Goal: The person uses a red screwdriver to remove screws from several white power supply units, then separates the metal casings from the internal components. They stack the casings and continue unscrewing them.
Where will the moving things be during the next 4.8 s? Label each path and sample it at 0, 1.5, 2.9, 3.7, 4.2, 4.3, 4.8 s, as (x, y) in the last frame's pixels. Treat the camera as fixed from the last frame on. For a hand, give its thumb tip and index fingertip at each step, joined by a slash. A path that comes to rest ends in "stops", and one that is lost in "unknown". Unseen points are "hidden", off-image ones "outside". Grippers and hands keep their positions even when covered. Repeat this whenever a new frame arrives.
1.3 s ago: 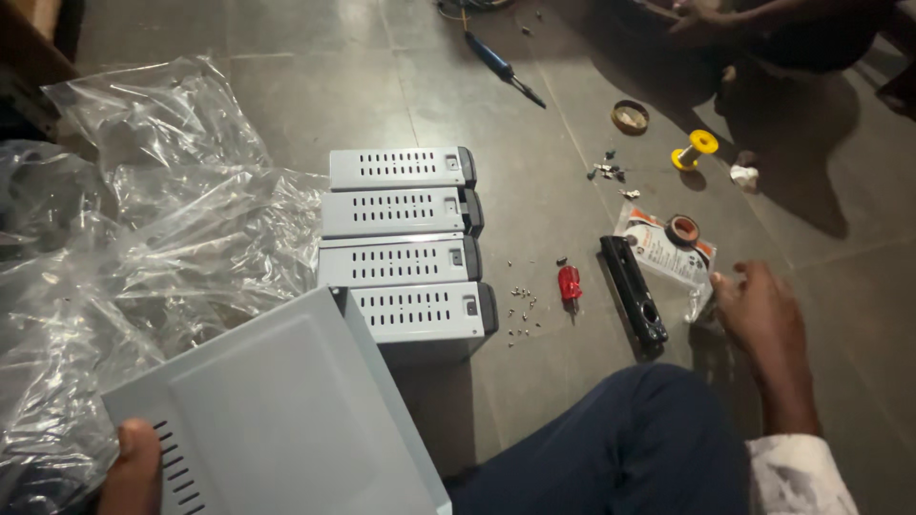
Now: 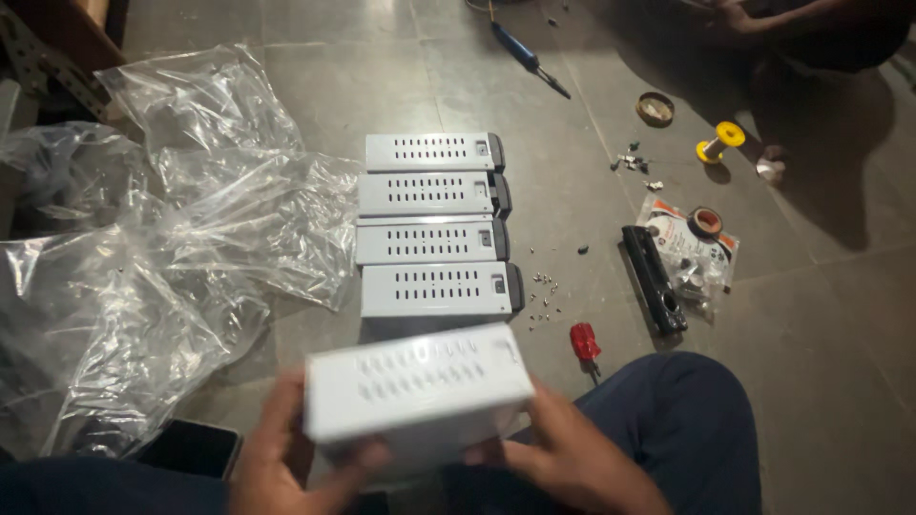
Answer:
white metal power supply casing: (418, 393) (456, 409) stops
white metal power supply casing: (435, 293) (380, 296) (226, 337) (574, 251) (331, 208) (322, 228) (402, 314)
black plastic front panel: (514, 288) (542, 286) (652, 264) (649, 256) stops
small clear bag of parts: hidden hidden hidden hidden (629, 297) (666, 275) (688, 257)
left hand: (377, 453)/(344, 372) (281, 343)/(289, 304) (87, 374)/(160, 308) (537, 354)/(545, 138) (363, 245)/(211, 74) (350, 261)/(209, 119) (469, 357)/(467, 266)
right hand: (475, 455)/(468, 381) (510, 361)/(522, 255) (650, 224)/(680, 221) (500, 313)/(449, 308) (637, 246)/(588, 264) (700, 226)/(647, 240) (714, 238)/(749, 244)

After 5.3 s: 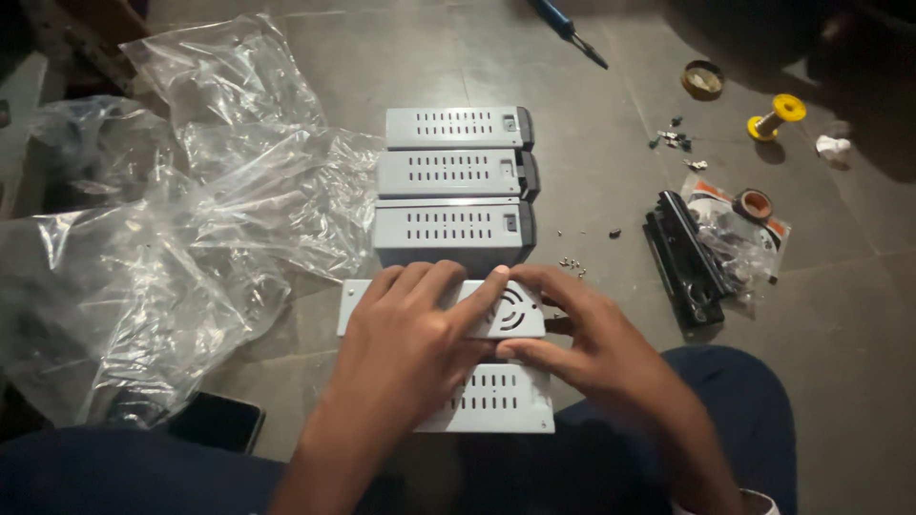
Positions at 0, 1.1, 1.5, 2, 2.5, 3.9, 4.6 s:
white metal power supply casing: (487, 401) (442, 410) (466, 380) (474, 363) (467, 356) stops
white metal power supply casing: (441, 310) (461, 303) stops
white metal power supply casing: (448, 229) (448, 229) (448, 229) (448, 229) (448, 229) (418, 269) (465, 251)
black plastic front panel: (527, 225) (527, 225) (527, 225) (527, 225) (527, 225) (560, 242) (762, 209)
left hand: (480, 349)/(501, 267) (428, 446)/(400, 355) (439, 409)/(396, 337) (430, 392)/(367, 299) (392, 266)/(361, 234) (358, 221)/(356, 187) (404, 209)/(386, 175)
right hand: (507, 350)/(508, 278) (526, 446)/(520, 356) (559, 404)/(546, 334) (556, 401)/(560, 328) (585, 310)/(588, 253) (565, 221)/(550, 168) (801, 187)/(754, 191)

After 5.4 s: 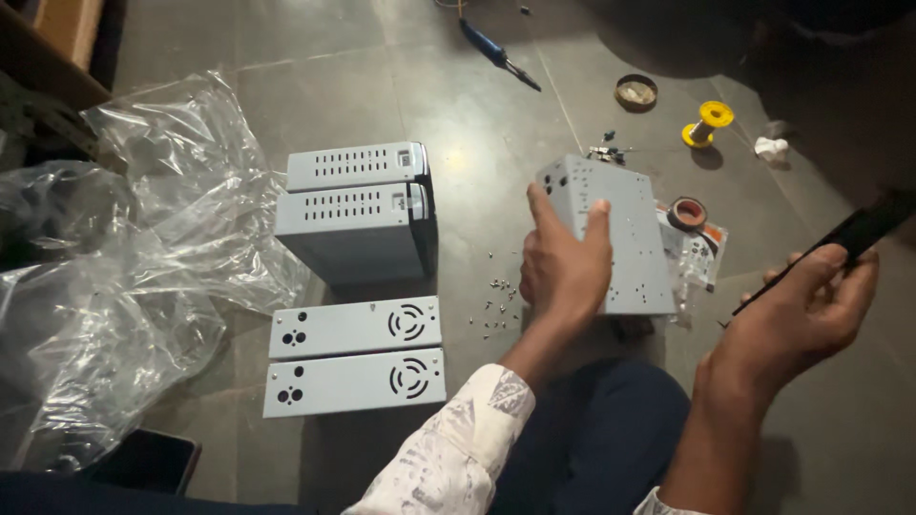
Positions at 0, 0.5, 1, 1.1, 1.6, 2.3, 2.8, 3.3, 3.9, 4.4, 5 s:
white metal power supply casing: (604, 236) (648, 178) (583, 167) (497, 184) (332, 249) (356, 267) (357, 277) stops
white metal power supply casing: (348, 222) (348, 222) (348, 222) (348, 222) (348, 222) (348, 222) (348, 222) (362, 213) (352, 215) (256, 138) (308, 209)
black plastic front panel: (830, 255) (813, 252) (751, 244) (730, 233) (624, 226) (493, 247) (480, 253) (644, 230) (646, 244) stops
black plastic front panel: (421, 207) (421, 207) (421, 207) (421, 207) (421, 207) (421, 207) (421, 207) (421, 207) (426, 207) (403, 104) (451, 143)
left hand: (602, 211)/(527, 189) (671, 200)/(615, 151) (581, 231)/(547, 111) (532, 261)/(503, 129) (391, 302)/(379, 202) (409, 304)/(408, 231) (362, 270)/(377, 247) (358, 254)/(310, 183) (341, 247)/(307, 187) (220, 186)/(169, 86) (214, 184)/(227, 151)
right hand: (827, 255)/(825, 238) (834, 245)/(810, 240) (745, 217)/(739, 227) (704, 214)/(725, 214) (599, 220)/(621, 217) (492, 262)/(505, 261) (474, 275)/(497, 264) (632, 246)/(675, 202) (490, 250)/(506, 203) (453, 224)/(476, 136) (471, 196)/(470, 161)

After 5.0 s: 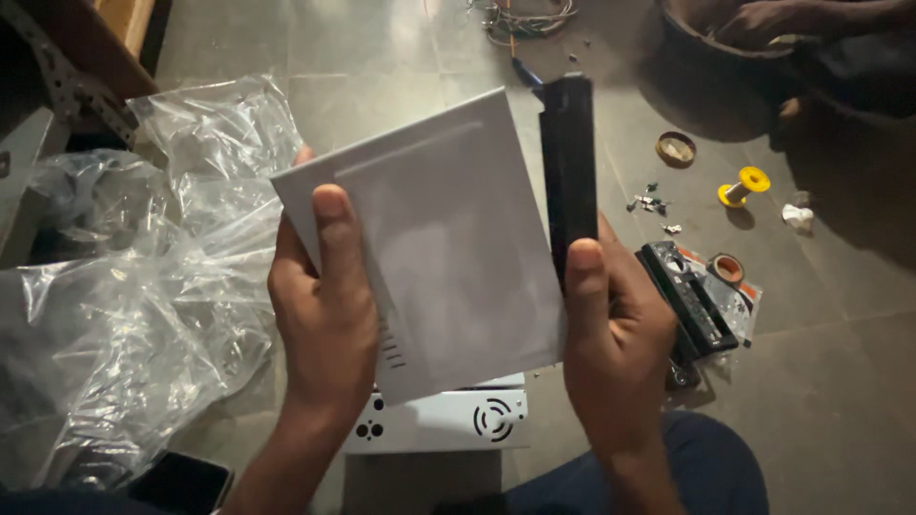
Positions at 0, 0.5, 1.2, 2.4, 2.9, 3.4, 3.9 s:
white metal power supply casing: (426, 243) (415, 264) (679, 296) (447, 230) (440, 249) (436, 259) (443, 263)
black plastic front panel: (571, 193) (591, 201) outside (682, 273) stops
left hand: (329, 206)/(311, 167) (290, 206)/(337, 218) (669, 227)/(589, 202) (494, 281)/(497, 189) (504, 287)/(507, 217) (391, 250)/(367, 225) (406, 229)/(376, 192)
right hand: (584, 246)/(564, 207) (630, 244)/(585, 218) outside/(902, 265) (596, 257)/(610, 219) (503, 286)/(501, 241) (518, 279)/(509, 251) (524, 243)/(533, 202)

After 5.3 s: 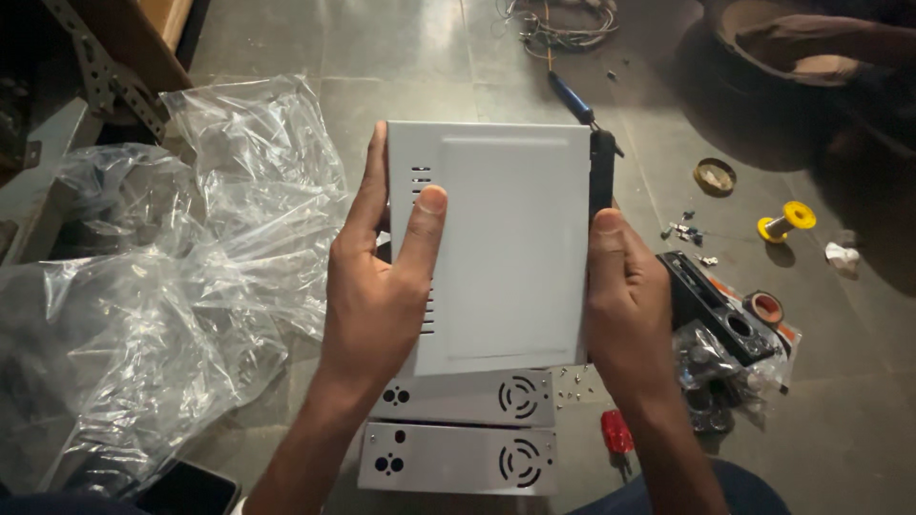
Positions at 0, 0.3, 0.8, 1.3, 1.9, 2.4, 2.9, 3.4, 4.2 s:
white metal power supply casing: (487, 246) (487, 249) (462, 245) (504, 278) (690, 301) (806, 217) (492, 175) (479, 232) (476, 242)
black plastic front panel: (601, 229) (605, 233) (678, 255) (709, 290) (724, 289) stops
left hand: (436, 200)/(378, 130) (437, 199)/(377, 134) (404, 190)/(356, 128) (441, 219)/(388, 153) (663, 260)/(616, 173) (708, 237)/(718, 133) (491, 195)/(508, 131) (486, 265)/(511, 210) (400, 275)/(378, 240)
right hand: (610, 217)/(557, 230) (613, 217)/(565, 258) (693, 229)/(674, 246) (678, 300)/(718, 292) (738, 267)/(755, 278) (766, 255)/(763, 264) (734, 234)/(729, 237) (664, 228)/(660, 219) (538, 249)/(524, 247)

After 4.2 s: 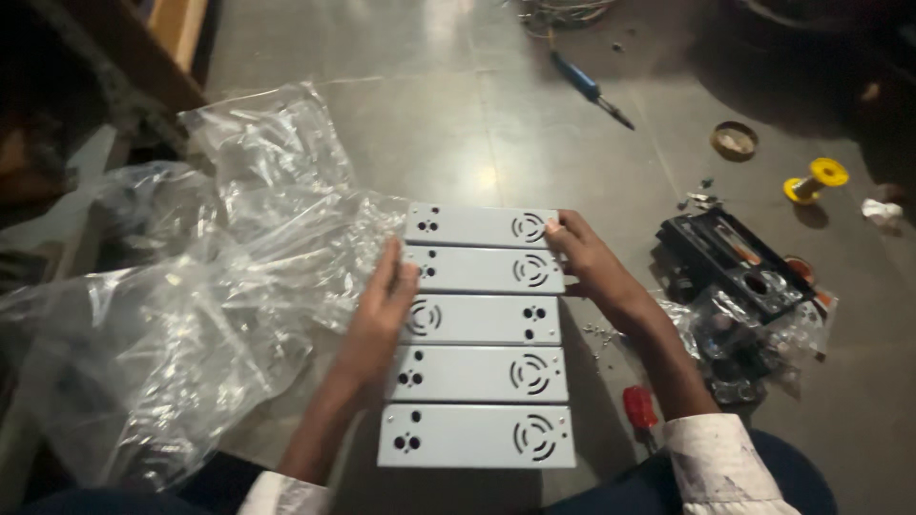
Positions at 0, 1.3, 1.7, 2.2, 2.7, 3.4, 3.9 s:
white metal power supply casing: (477, 436) (477, 436) (477, 436) (486, 412) (496, 407) (475, 422) (475, 422)
white metal power supply casing: (478, 373) (478, 373) (478, 373) (482, 360) (489, 352) (486, 362) (486, 362)
white metal power supply casing: (479, 319) (479, 319) (479, 319) (477, 304) (485, 300) (487, 311) (487, 311)
red screwdriver: (640, 408) (638, 347) (647, 358) (582, 360) (579, 345) (609, 415) (605, 416)
left hand: (413, 265)/(392, 233) (516, 445)/(478, 352) (572, 473)/(484, 400) (405, 336)/(383, 301) (417, 336)/(405, 300) (581, 465)/(543, 378) (595, 467)/(556, 377)
right hand: (551, 229)/(539, 230) (615, 340)/(630, 330) (613, 328)/(621, 291) (582, 346)/(577, 310) (581, 334)/(569, 295) (607, 404)/(626, 357) (600, 402)/(629, 359)

